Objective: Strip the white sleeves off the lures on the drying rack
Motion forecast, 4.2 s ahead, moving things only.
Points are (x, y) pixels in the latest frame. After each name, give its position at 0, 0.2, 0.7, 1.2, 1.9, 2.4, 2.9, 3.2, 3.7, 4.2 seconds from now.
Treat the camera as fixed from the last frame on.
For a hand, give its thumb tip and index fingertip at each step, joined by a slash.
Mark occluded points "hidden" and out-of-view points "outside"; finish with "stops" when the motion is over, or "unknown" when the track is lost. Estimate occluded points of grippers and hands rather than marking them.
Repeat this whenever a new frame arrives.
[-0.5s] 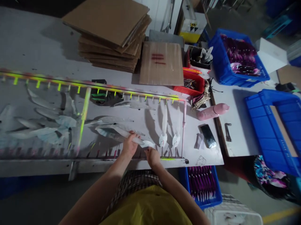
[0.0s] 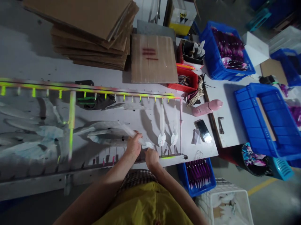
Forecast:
white squid-shaped lure: (136, 136) (141, 134) (147, 126) (150, 126) (150, 126) (151, 128) stops
white squid-shaped lure: (109, 139) (109, 139) (109, 139) (109, 139) (109, 139) (111, 135) (103, 121) (97, 129) (119, 139) (131, 134)
left hand: (141, 135)/(138, 134) (147, 132)/(144, 131) (151, 123)/(150, 123) (154, 122)/(154, 121) (155, 122)/(154, 122) (135, 138)/(136, 133) (105, 128)/(98, 123) (100, 133)/(97, 125) (119, 138)/(117, 133) (130, 134)/(130, 130)
right hand: (146, 151)/(146, 152) (147, 152)/(146, 153) (151, 147)/(148, 153) (151, 147)/(147, 153) (151, 148)/(147, 153) (153, 149)/(148, 151) (143, 157)/(140, 159) (128, 158)/(127, 157) (129, 155)/(131, 155) (128, 157)/(129, 158)

